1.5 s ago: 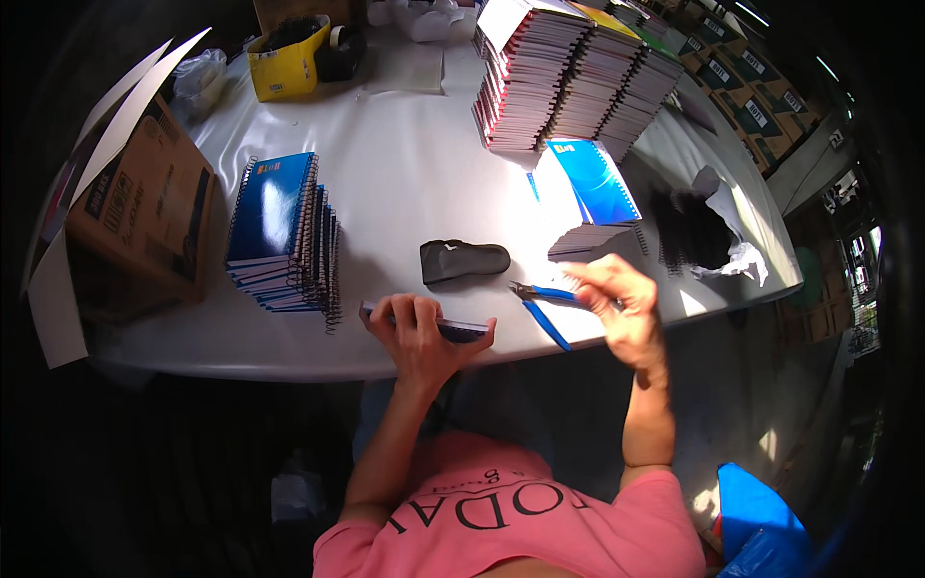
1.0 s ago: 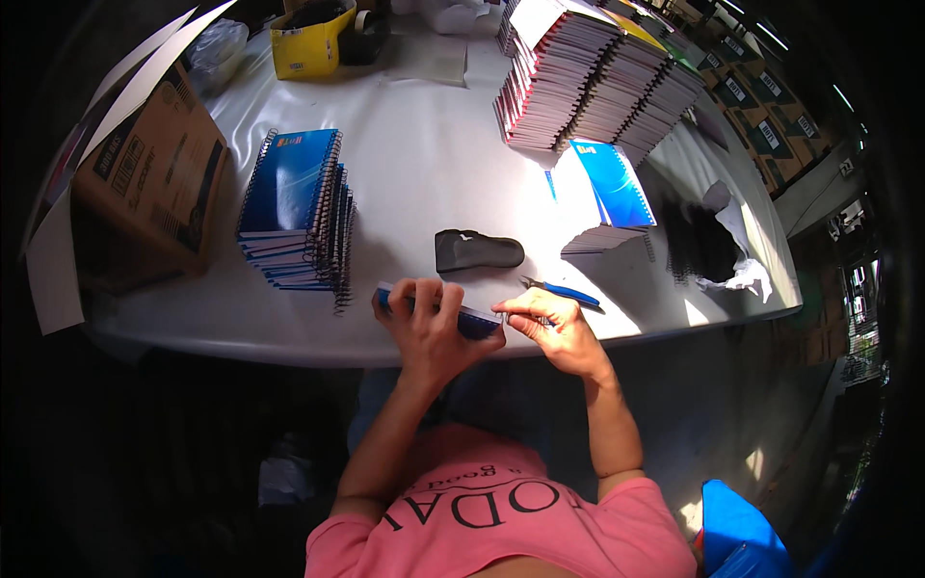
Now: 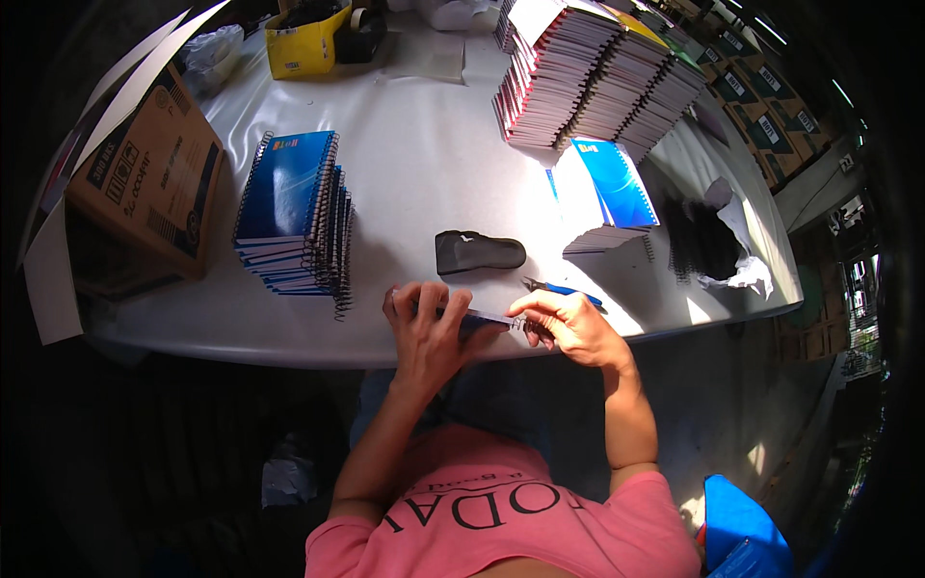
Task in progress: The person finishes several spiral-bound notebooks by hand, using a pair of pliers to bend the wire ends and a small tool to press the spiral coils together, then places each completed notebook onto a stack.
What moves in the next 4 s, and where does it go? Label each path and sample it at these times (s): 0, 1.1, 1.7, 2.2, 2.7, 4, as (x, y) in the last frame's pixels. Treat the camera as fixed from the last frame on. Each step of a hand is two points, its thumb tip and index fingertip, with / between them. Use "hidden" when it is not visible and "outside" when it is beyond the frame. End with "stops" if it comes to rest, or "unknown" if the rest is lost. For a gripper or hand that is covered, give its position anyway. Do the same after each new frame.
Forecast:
blue-handled pliers: (556, 290) (556, 290) (556, 290) (556, 290) (574, 295) (582, 305)
black rubber pressing tool: (478, 253) (512, 297) (461, 288) (468, 249) (481, 240) (481, 240)
blue notebook: (448, 312) (452, 320) (456, 314) (468, 312) (450, 277) (461, 278)
black spiral coil: (538, 331) (540, 343) (493, 320) (483, 301) (471, 262) (463, 248)
left hand: (496, 329)/(465, 304) (479, 330)/(443, 305) (479, 325)/(410, 279) (448, 297)/(409, 281) (448, 292)/(364, 253) (404, 280)/(337, 244)
right hand: (526, 317)/(510, 309) (538, 314)/(513, 299) (502, 291)/(476, 282) (505, 269)/(479, 244) (570, 319)/(578, 290) (517, 310)/(532, 265)

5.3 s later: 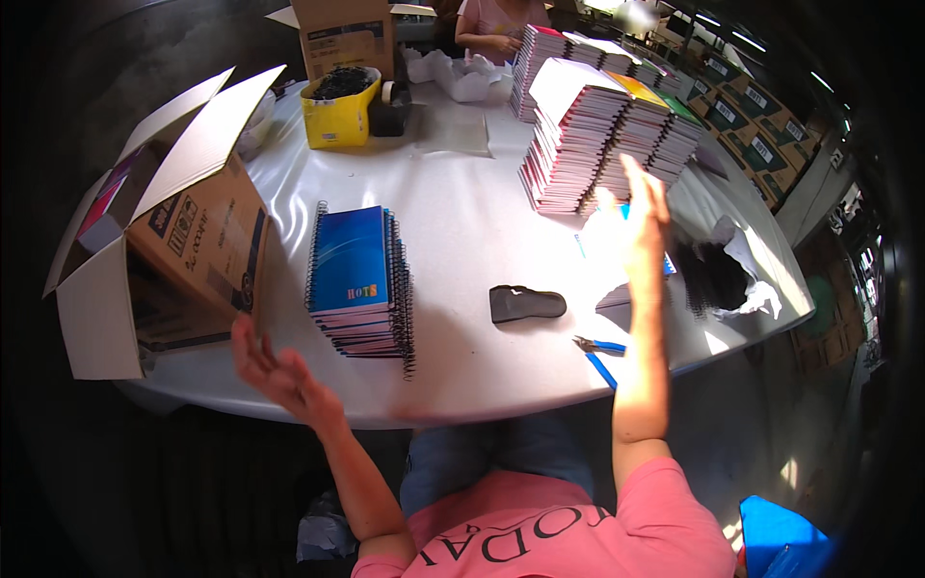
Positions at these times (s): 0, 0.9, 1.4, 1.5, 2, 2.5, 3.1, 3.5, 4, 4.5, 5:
black rubber pressing tool: (526, 303) (526, 303) (526, 303) (526, 303) (526, 303) (526, 303) (529, 302) (610, 321) (561, 365) (536, 321) (550, 326)
blue notebook: (636, 238) (506, 362) (511, 357) (506, 357) (505, 358) (507, 356) (502, 353) (506, 353) (509, 358) (517, 356) (521, 354)
black spiral coil: hidden hidden hidden (687, 300) (585, 352) (583, 369) (578, 379) (580, 376) (592, 376) (560, 354) (541, 351)
left hand: (291, 351)/(243, 323) (563, 382)/(538, 352) (551, 367)/(529, 346) (552, 366)/(528, 348) (554, 366)/(527, 350) (553, 368)/(527, 345) (543, 370)/(515, 333) (536, 365)/(501, 343) (530, 367)/(497, 341) (529, 355)/(471, 321) (530, 358)/(471, 319)
right hand: (599, 199)/(625, 166) (651, 318)/(655, 292) (689, 259)/(697, 231) (706, 263)/(713, 235) (581, 352)/(574, 346) (574, 359)/(557, 345) (560, 320)/(552, 307) (593, 340)/(579, 323) (567, 347)/(555, 335) (552, 334)/(535, 322) (533, 339)/(515, 323)

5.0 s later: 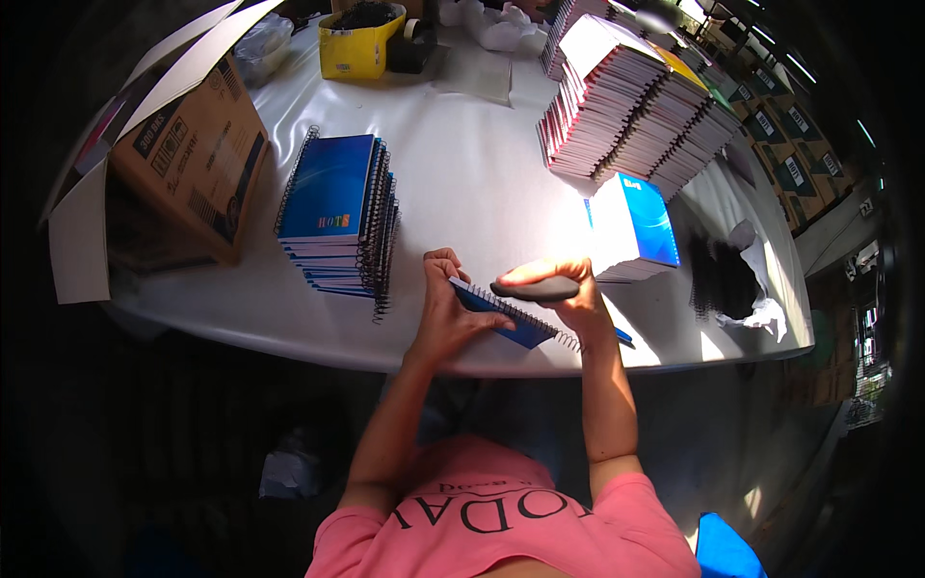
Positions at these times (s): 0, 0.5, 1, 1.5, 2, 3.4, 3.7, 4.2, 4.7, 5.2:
blue-handled pliers: (619, 334) (586, 338) (543, 331) (519, 345) (608, 330) stops
black rubber pressing tool: (535, 289) (517, 234) stops
blue notebook: (503, 315) (501, 314) (487, 288) (498, 284) (464, 247) (336, 180) stops
blue notebook: (646, 220) (646, 220) (646, 220) (646, 220) (646, 220) (653, 217) (551, 269) (504, 304) (490, 310) (490, 309)
black spiral coil: (523, 315) (511, 296) (511, 275) (514, 268) (445, 202) (295, 176) stops
left hand: (511, 320)/(454, 269) (475, 289)/(460, 270) (488, 300)/(427, 252) (477, 305)/(422, 266) (385, 275)/(347, 240) (330, 230)/(290, 211) (521, 345)/(516, 302) (552, 323)/(520, 300) (537, 323)/(507, 301) (533, 327)/(508, 305)
right hand: (516, 301)/(499, 280) (575, 309)/(580, 273) (528, 359)/(529, 321) (534, 348)/(515, 329) (527, 254)/(533, 211) (658, 224)/(677, 228) (574, 281)/(583, 267) (711, 258)/(730, 249) (721, 243)/(720, 225) (690, 276)/(684, 236)

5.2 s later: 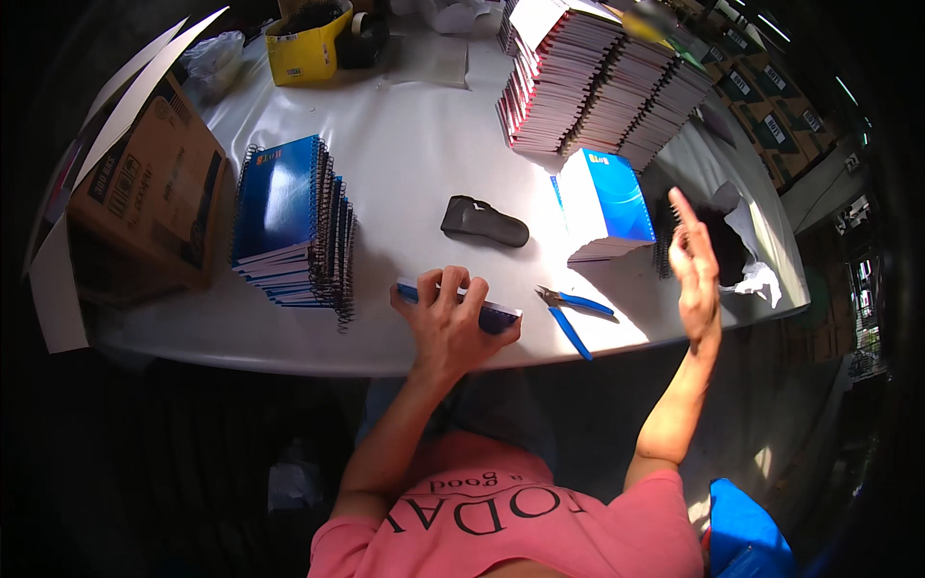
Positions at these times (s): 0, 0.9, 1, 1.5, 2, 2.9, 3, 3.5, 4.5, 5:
blue-handled pliers: (568, 311) (568, 311) (568, 311) (568, 311) (568, 311) (568, 311) (568, 311) (568, 311) (477, 316) (472, 317)
black rubber pressing tool: (483, 223) (483, 223) (483, 223) (484, 225) (506, 289) (472, 277) (456, 320) (488, 259) stops
blue notebook: (458, 305) (462, 305) (462, 305) (466, 314) (472, 313) (477, 320) (453, 311) (472, 305) (466, 295) (460, 296)
black spiral coil: (668, 234) (544, 324) (543, 324) (551, 341) (551, 344) (512, 331) (508, 336) (488, 289) (486, 275) (482, 272)
left hand: (509, 317)/(478, 298) (514, 326)/(475, 292) (509, 326)/(473, 295) (500, 332)/(462, 305) (502, 333)/(461, 299) (489, 328)/(429, 276) (497, 336)/(433, 273) (444, 287)/(417, 262) (453, 292)/(355, 255) (449, 294)/(350, 263)
right hand: (673, 250)/(663, 207) (528, 322)/(525, 283) (524, 328)/(517, 294) (513, 246)/(505, 226) (543, 306)/(523, 292) (516, 298)/(489, 286) (502, 316)/(471, 304) (545, 288)/(535, 257) (473, 342)/(470, 304) (466, 338)/(465, 299)

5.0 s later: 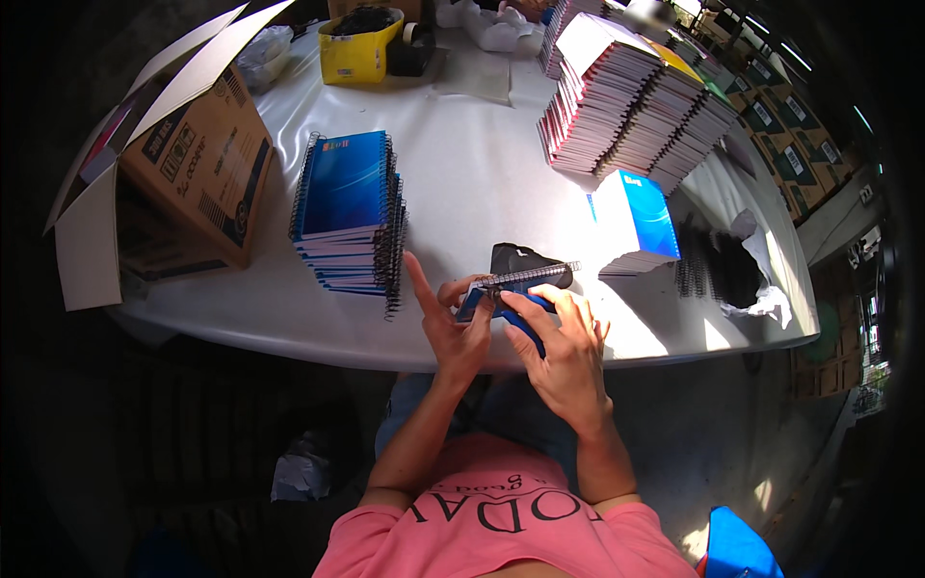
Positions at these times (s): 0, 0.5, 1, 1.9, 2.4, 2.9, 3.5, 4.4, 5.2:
blue-handled pliers: (520, 309) (510, 346) (625, 309) stops
blue notebook: (503, 295) (504, 280) (519, 272) (337, 184) stops
blue notebook: (647, 214) (647, 214) (647, 214) (647, 214) (660, 210) (512, 327) (500, 316) stops
black spiral coil: (523, 275) (521, 265) (514, 239) (380, 182) stops
left hand: (491, 293)/(402, 255) (488, 298)/(420, 266) (449, 281)/(442, 249) (287, 245)/(250, 219) (551, 305)/(560, 282) (551, 337)/(539, 322) (549, 330)/(526, 315) (546, 332)/(520, 317) (546, 339)/(517, 310)
right hand: (509, 332)/(510, 296) (526, 334)/(501, 331) (567, 301)/(577, 259) (578, 160)/(603, 121) (688, 234)/(692, 239) (643, 287)/(650, 269) (720, 240)/(718, 219) (571, 327)/(560, 320) (568, 329)/(553, 319)

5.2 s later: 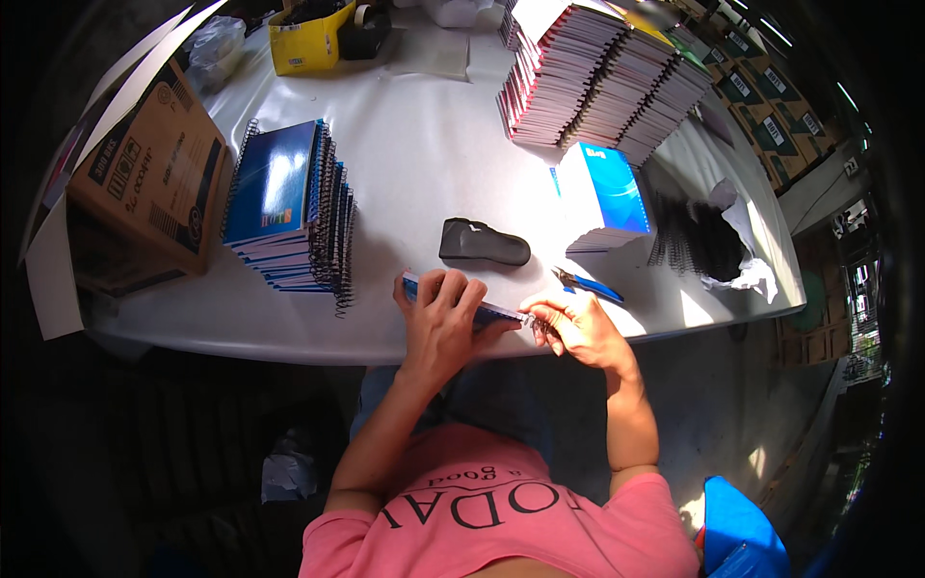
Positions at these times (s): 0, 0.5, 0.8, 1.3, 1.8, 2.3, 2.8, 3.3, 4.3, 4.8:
blue-handled pliers: (584, 285) (584, 285) (584, 285) (584, 285) (584, 285) (576, 281) (500, 322) (487, 349) (593, 309) hidden
black rubber pressing tool: (483, 243) (575, 264) (542, 334) (494, 292) (469, 265) (485, 258) stops
blue notebook: (462, 302) (471, 314) (467, 308) (458, 305) (473, 306) (468, 303) (453, 287) (471, 279) (346, 169) (262, 167)
black spiral coil: (542, 327) (550, 335) (575, 340) (538, 345) (501, 313) (487, 285) (480, 277) (487, 264) (325, 141) (328, 145)
left hand: (512, 325)/(478, 296) (502, 330)/(458, 306) (491, 322)/(457, 300) (486, 316)/(439, 280) (497, 323)/(428, 266) (448, 281)/(419, 258) (449, 295)/(429, 280) (453, 307)/(443, 303) (237, 264)/(196, 232) (269, 236)/(231, 198)
right hand: (535, 314)/(519, 304) (563, 273)/(559, 263) (551, 324)/(542, 313) (527, 301)/(509, 290) (506, 272)/(490, 262) (569, 289)/(573, 260) (492, 350)/(492, 307) (489, 365)/(476, 329) (433, 108)/(447, 63) (240, 212)/(210, 210)

